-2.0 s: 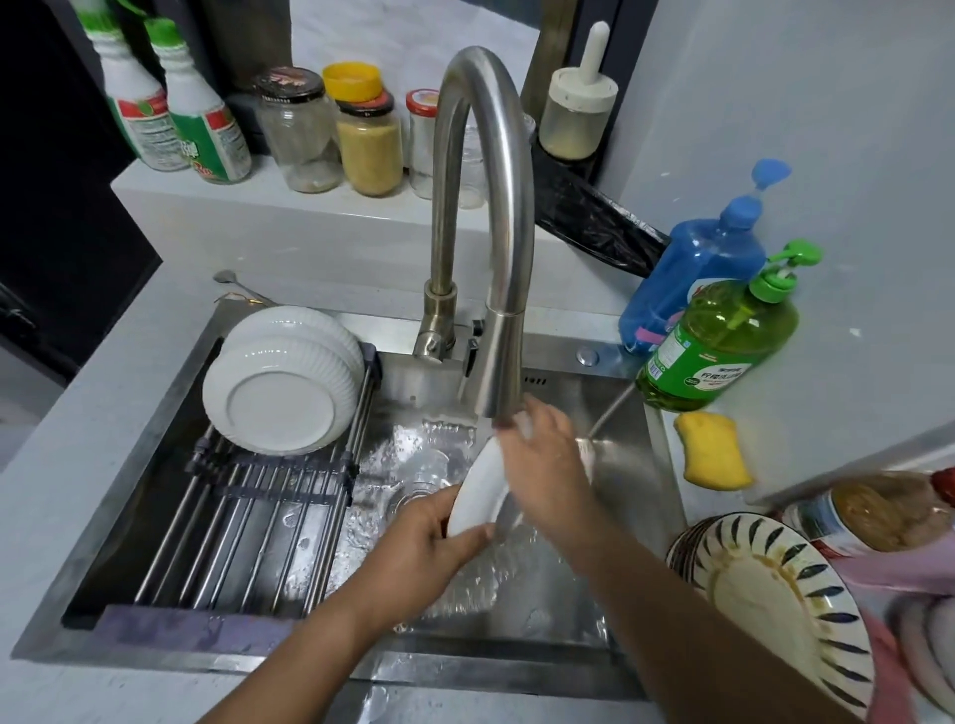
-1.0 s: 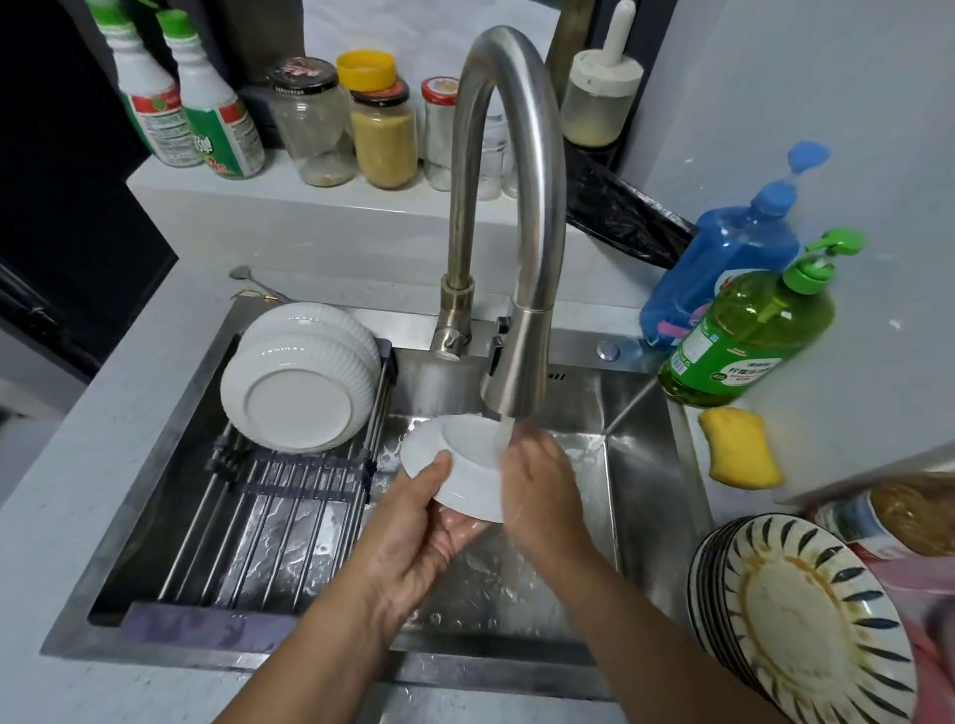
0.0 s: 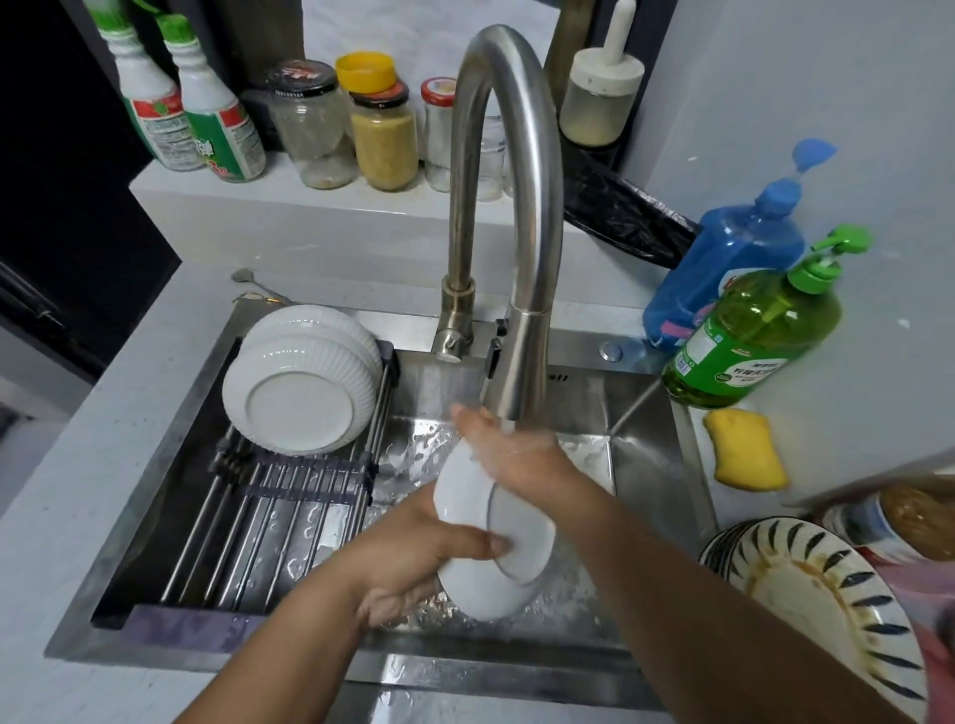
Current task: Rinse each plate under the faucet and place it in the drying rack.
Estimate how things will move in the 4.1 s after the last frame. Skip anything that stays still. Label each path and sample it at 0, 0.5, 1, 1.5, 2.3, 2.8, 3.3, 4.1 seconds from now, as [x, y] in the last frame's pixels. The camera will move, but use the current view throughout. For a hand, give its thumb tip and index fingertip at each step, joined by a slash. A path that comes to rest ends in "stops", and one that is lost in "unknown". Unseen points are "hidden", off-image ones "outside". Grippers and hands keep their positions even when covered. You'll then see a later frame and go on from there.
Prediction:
white plate with blue-striped rim: [494, 528] [507, 502] [527, 479] [476, 450] [486, 461] [475, 461] [474, 488] [451, 489]
left hand: [501, 557]/[505, 505] [485, 460]/[451, 422] [518, 458]/[502, 436] [458, 420]/[507, 450] [406, 422]/[462, 459] [394, 419]/[446, 439] [405, 437]/[433, 431] [388, 455]/[409, 440]
right hand: [452, 413]/[473, 434] [537, 433]/[524, 453] [569, 424]/[559, 446] [468, 461]/[461, 462] [435, 509]/[409, 470] [527, 450]/[529, 425] [525, 487]/[516, 480] [526, 469]/[488, 469]

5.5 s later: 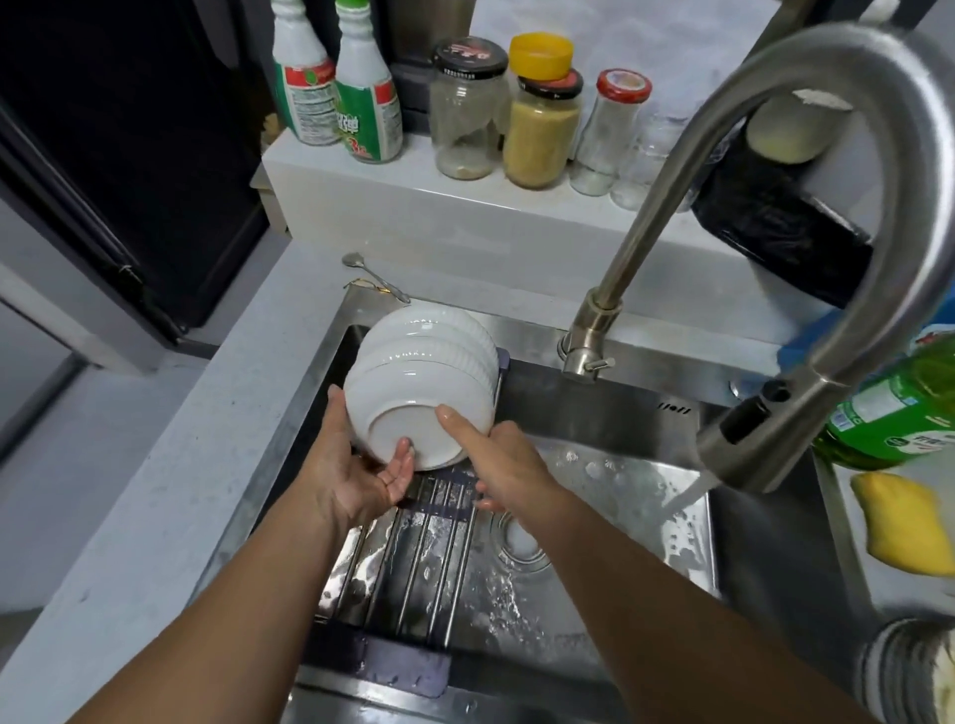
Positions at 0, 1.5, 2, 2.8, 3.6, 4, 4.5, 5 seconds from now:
white plate with blue-striped rim: [945, 684] [945, 684] outside [823, 565] [621, 482] [628, 498] [625, 506] [616, 520]
left hand: [342, 376]/[392, 424] [877, 629]/[888, 636] [923, 655]/[918, 638] [766, 576]/[773, 546] [580, 530]/[561, 492] [612, 550]/[608, 511] [631, 560]/[606, 518] [597, 486]/[603, 500]
right hand: [442, 398]/[472, 434] [926, 588]/[887, 570] outside [906, 530]/[877, 515] [717, 508]/[717, 510] [707, 543]/[691, 538] [712, 545]/[696, 546] [682, 533]/[671, 534]

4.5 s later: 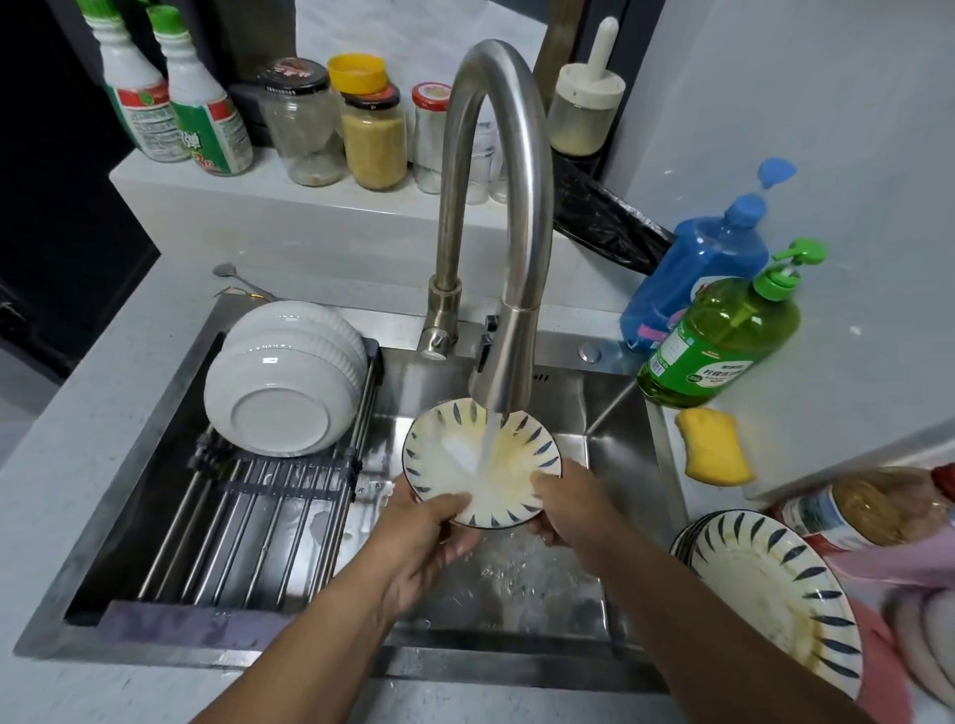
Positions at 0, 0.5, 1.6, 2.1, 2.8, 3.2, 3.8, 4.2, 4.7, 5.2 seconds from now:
white plate with blue-striped rim: [480, 463] [470, 474] [456, 465] [452, 477] [478, 482] [474, 507] [444, 463] [446, 460] [466, 505] [466, 479]
left hand: [468, 503]/[453, 472] [428, 440]/[441, 454] [390, 426]/[441, 441] [382, 438]/[427, 471] [455, 509]/[454, 475] [465, 473]/[470, 455] [409, 449]/[428, 447] [483, 487]/[467, 448] [482, 534]/[490, 480] [449, 484]/[454, 457]
right hand: [542, 481]/[528, 484] [521, 476]/[511, 478] [471, 500]/[453, 477] [439, 540]/[425, 507] [524, 405]/[512, 422] [439, 394]/[429, 400] [492, 442]/[477, 442] [493, 435]/[470, 456] [439, 403]/[449, 428] [499, 413]/[481, 443]

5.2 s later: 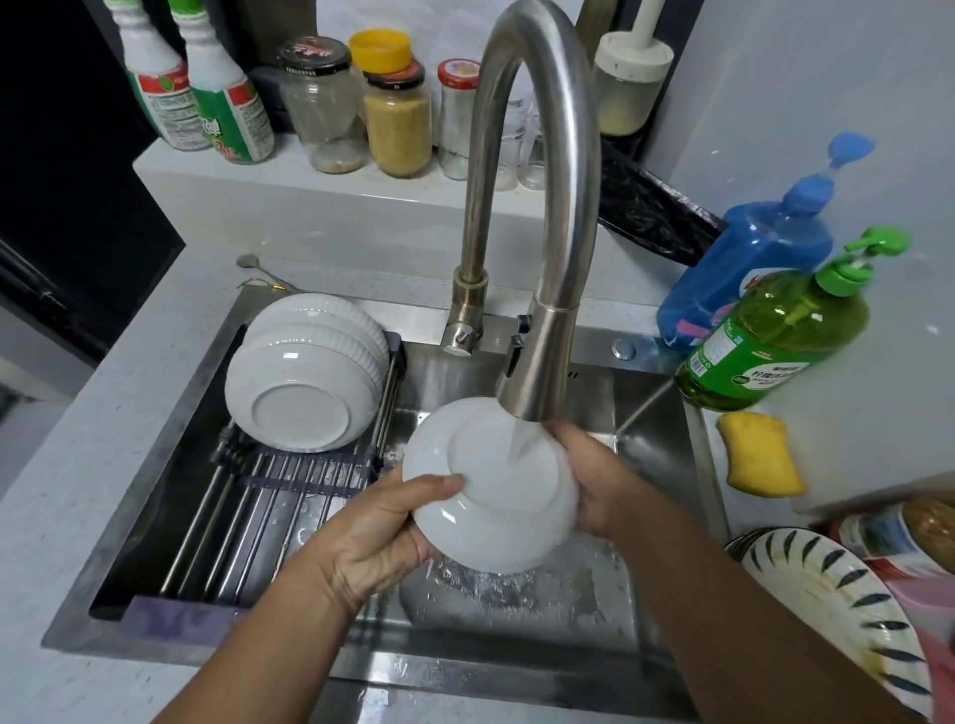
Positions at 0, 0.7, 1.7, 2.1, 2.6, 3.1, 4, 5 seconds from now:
white plate with blue-striped rim: [491, 485] [524, 497] [480, 454] [465, 464] [511, 475] [470, 474] [334, 426] [303, 411]
left hand: [473, 492]/[479, 462] [532, 461]/[525, 428] [421, 451]/[446, 475] [422, 418]/[452, 450] [433, 430]/[484, 450] [402, 408]/[438, 434] [234, 402]/[289, 413] [226, 377]/[265, 406]
right hand: [527, 414]/[506, 444] [571, 444]/[546, 467] [533, 412]/[519, 435] [434, 498]/[435, 481] [458, 460]/[453, 426] [560, 516]/[528, 459] [374, 445]/[383, 408] [357, 407]/[376, 384]

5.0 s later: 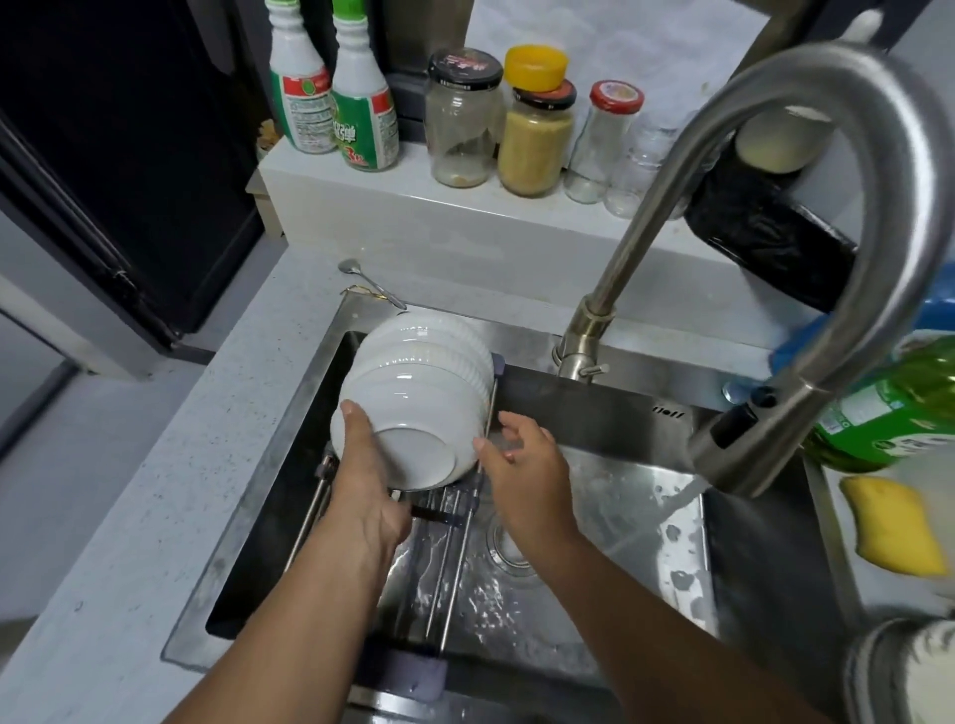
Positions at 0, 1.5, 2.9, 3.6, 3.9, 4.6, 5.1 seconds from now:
white plate with blue-striped rim: [933, 684] outside [605, 478] [592, 491] [596, 518] [581, 524] [585, 522]
left hand: [357, 397]/[386, 427] [909, 648]/[893, 624] [593, 543]/[571, 493] [603, 566]/[592, 482] [578, 497]/[592, 483] [567, 500]/[592, 508] [561, 482]/[596, 492]
right hand: [480, 437]/[495, 413] [954, 574]/[926, 556] [725, 523]/[723, 517] [679, 557]/[682, 548] [691, 522]/[682, 533] [665, 500]/[659, 488] [641, 558]/[622, 528]

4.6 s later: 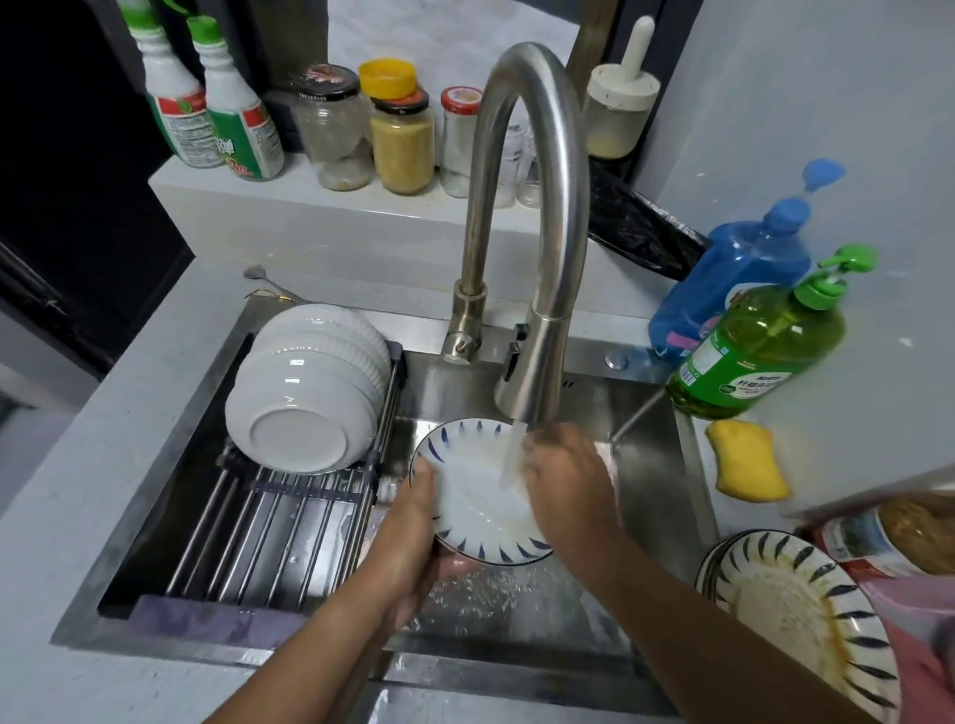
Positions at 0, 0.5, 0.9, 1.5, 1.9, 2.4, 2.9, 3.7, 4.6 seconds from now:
white plate with blue-striped rim: [480, 491] [483, 488] [476, 479] [487, 476] [492, 492] [493, 508] [472, 466] [498, 500] [500, 526]
left hand: [428, 457]/[463, 466] [420, 441]/[465, 451] [404, 437]/[450, 460] [428, 461]/[447, 471] [482, 485]/[483, 473] [468, 460]/[486, 461] [425, 449]/[449, 448] [482, 442]/[470, 431] [515, 546]/[517, 496]
right hand: [530, 453]/[528, 444] [499, 502]/[499, 484] [475, 554]/[453, 521] [546, 447]/[532, 445] [490, 402]/[505, 419] [457, 413]/[465, 419] [523, 431]/[518, 446] [523, 440]/[524, 454] [464, 407]/[477, 426]

